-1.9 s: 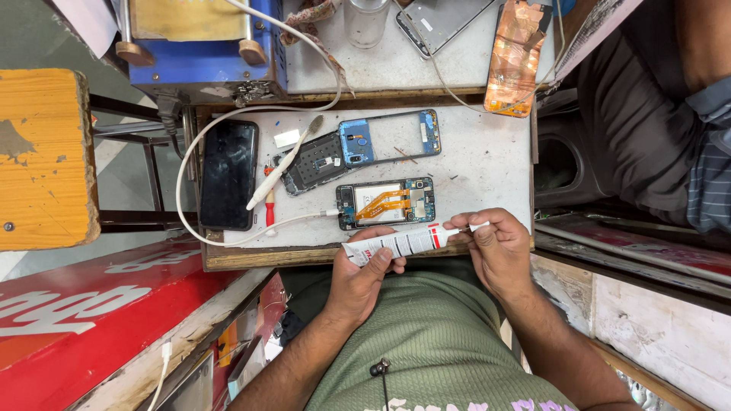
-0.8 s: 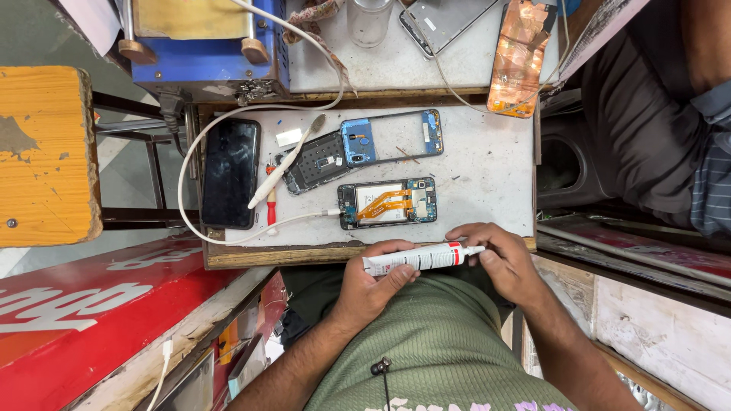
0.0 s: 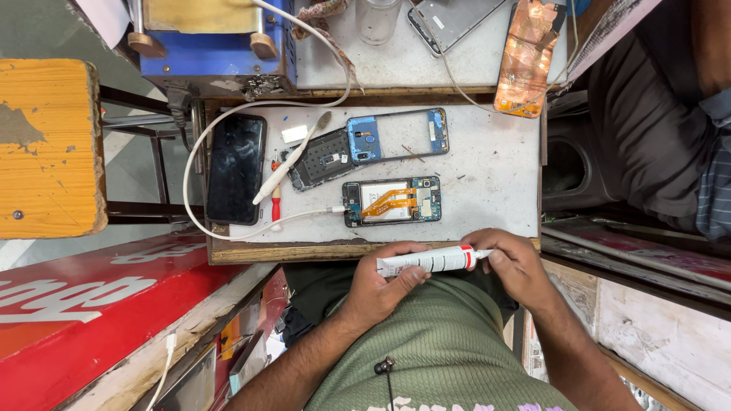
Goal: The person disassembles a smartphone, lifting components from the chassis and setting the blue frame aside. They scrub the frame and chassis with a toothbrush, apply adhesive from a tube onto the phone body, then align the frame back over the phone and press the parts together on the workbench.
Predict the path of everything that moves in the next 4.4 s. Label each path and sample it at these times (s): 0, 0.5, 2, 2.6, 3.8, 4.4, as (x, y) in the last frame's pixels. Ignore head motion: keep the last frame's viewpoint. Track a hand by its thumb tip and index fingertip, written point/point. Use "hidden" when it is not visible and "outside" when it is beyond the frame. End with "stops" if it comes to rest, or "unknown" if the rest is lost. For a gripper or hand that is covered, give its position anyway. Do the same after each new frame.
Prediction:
white Super X adhesive tube: (431, 261) (427, 258) (518, 162) (514, 162) (498, 145) (493, 140)
blue phone frame: (397, 136) (397, 136) (397, 136) (410, 111) (377, 144) (368, 141)
left hand: (420, 270)/(425, 251) (417, 264)/(424, 247) (376, 206)/(378, 193) (393, 143)/(396, 130) (365, 163)/(365, 154) (364, 167)/(369, 164)
right hand: (489, 248)/(474, 255) (487, 243)/(467, 249) (530, 185)/(549, 176) (518, 192)/(536, 182) (507, 183)/(525, 170) (503, 176)/(520, 166)

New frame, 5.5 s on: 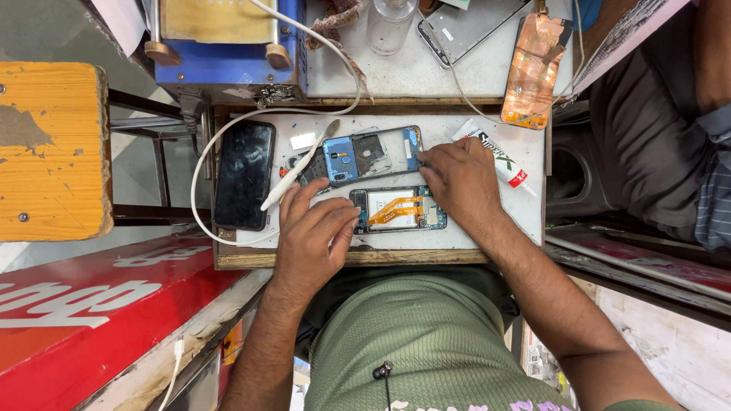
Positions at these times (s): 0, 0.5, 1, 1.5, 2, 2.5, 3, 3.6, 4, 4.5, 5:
left hand: (354, 222)/(356, 214) (346, 222)/(347, 214) (314, 216)/(313, 208) (316, 221)/(315, 212) (339, 228)/(332, 209) (345, 232)/(344, 223) (340, 220)/(339, 210) (356, 233)/(361, 217) (370, 252)/(369, 230) (377, 255)/(373, 234) (379, 264)/(380, 239)
right hand: (424, 172)/(423, 162) (419, 171)/(421, 163) (443, 160)/(444, 155) (449, 165)/(451, 159) (529, 208)/(520, 221) (442, 255)/(439, 251) (386, 264)/(377, 233) (378, 263)/(371, 231) (400, 268)/(393, 239) (524, 241)/(524, 240) (534, 245)/(527, 243)

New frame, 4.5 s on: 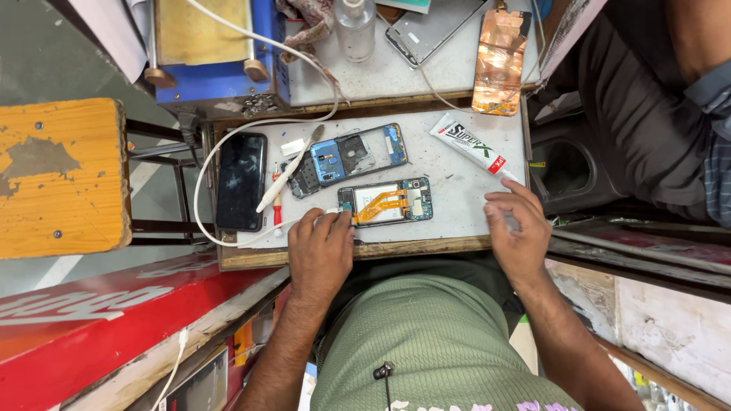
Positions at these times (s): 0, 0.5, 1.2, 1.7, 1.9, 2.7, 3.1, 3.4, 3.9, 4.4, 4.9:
tiny phone side button: hidden hidden hidden hidden hidden (186, 224) hidden hidden hidden hidden (391, 207)
left hand: (352, 232)/(346, 211) (352, 238)/(351, 214) (322, 217)/(328, 208) (296, 214)/(298, 198) (288, 225)/(289, 211) (183, 228)/(179, 216) (181, 226)/(176, 215) (237, 193)/(230, 183) (249, 184)/(243, 183) (321, 194)/(322, 196) (385, 213)/(379, 198)
right hand: (487, 205)/(489, 206) (494, 206)/(491, 208) (386, 235)/(376, 223) (359, 246)/(345, 225) (361, 252)/(348, 234) (383, 231)/(374, 223) (402, 232)/(407, 228) (417, 223)/(417, 222) (444, 203)/(443, 202) (412, 203)/(408, 200) (399, 212)/(398, 210)

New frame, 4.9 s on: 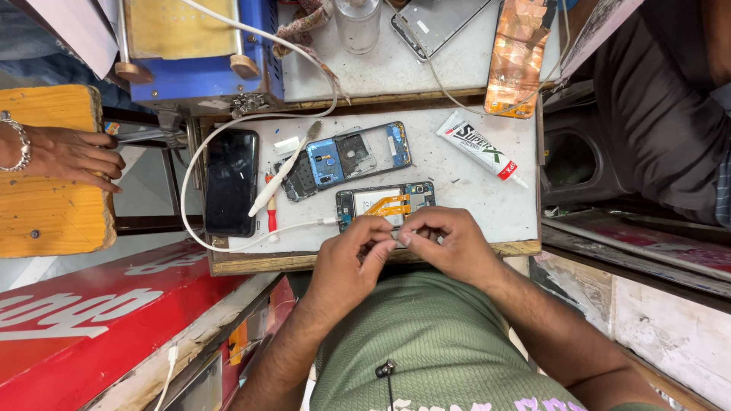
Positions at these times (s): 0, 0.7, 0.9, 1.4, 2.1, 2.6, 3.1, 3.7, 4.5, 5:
blue phone frame: (359, 154) (359, 154) (359, 154) (358, 153) (385, 177) (390, 180) (391, 190) (419, 162) (405, 163) (388, 178)
left hand: (391, 244)/(384, 227) (384, 225)/(381, 218) (353, 200)/(352, 198) (310, 178)/(311, 175) (310, 212)/(308, 202) (331, 221)/(326, 211) (381, 237)/(379, 224) (366, 213)/(361, 202) (339, 223)/(340, 216) (420, 225)/(427, 204)
right hand: (405, 239)/(403, 235) (409, 219)/(403, 220) (409, 182)/(408, 169) (403, 168)/(409, 132) (431, 199)/(434, 180) (450, 197)/(430, 168) (418, 235)/(410, 188) (451, 189)/(457, 146) (461, 186)/(448, 175) (466, 206)/(439, 190)

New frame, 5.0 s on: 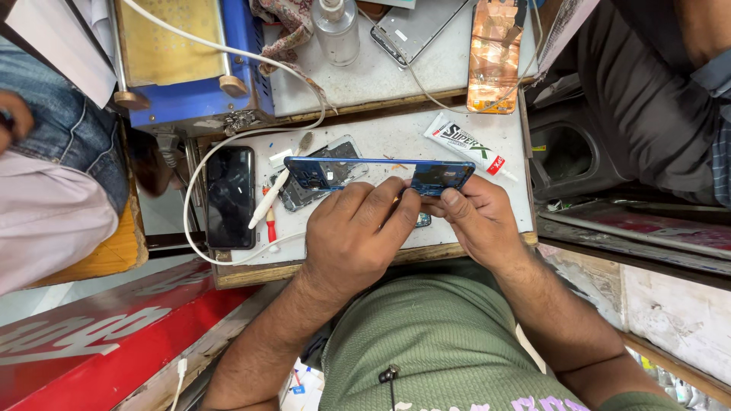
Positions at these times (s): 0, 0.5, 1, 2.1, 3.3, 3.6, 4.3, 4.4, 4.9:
blue phone frame: (379, 176) (379, 165) (376, 157) (417, 159) (399, 166) (390, 172) (395, 166) (397, 165) (426, 160)
left hand: (406, 212)/(409, 190) (406, 209)/(413, 188) (411, 199)/(413, 180) (201, 195)/(194, 185) (368, 213)/(370, 200) (407, 201)/(409, 182) (403, 204)/(408, 184) (402, 203)/(409, 184) (391, 202)/(398, 186)
right hand: (452, 194)/(426, 180) (458, 187)/(427, 180) (453, 178)/(422, 172) (478, 156)/(455, 154) (464, 170)/(437, 165) (456, 177)/(431, 173) (463, 174)/(434, 169) (466, 176)/(437, 170) (492, 172)/(467, 164)

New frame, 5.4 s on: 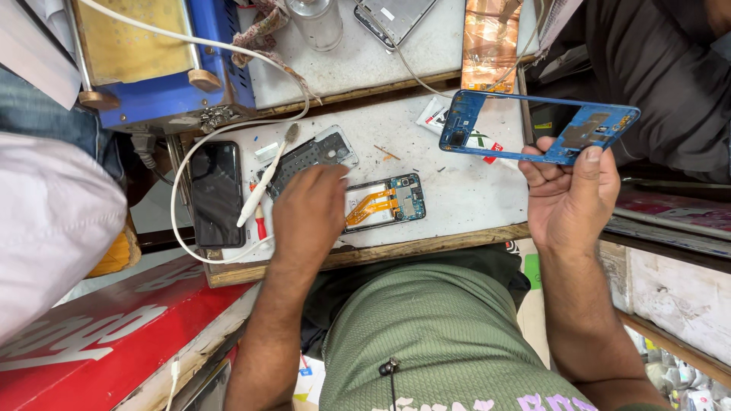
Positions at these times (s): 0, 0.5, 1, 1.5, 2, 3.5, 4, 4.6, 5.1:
blue phone frame: (537, 129) (527, 137) (484, 130) (412, 156) (387, 177) (389, 188) (386, 190) (384, 188) (380, 188)
tiny phone side button: hidden hidden (361, 169) (380, 209) (395, 203) (420, 206) hidden hidden hidden
left hand: (343, 184)/(344, 170) (371, 158)/(379, 150) (360, 180)/(357, 164) (369, 217)/(369, 204) (382, 211)/(386, 202) (407, 213)/(410, 201) (403, 221)/(411, 203) (400, 224)/(405, 210) (394, 231)/(406, 212)
right hand: (599, 150)/(571, 143) (590, 155)/(563, 147) (545, 144)/(519, 136) (478, 163)/(452, 156) (456, 179)/(428, 174) (454, 195)/(443, 177) (455, 204)/(442, 183) (457, 207)/(441, 186) (451, 208)/(440, 184)

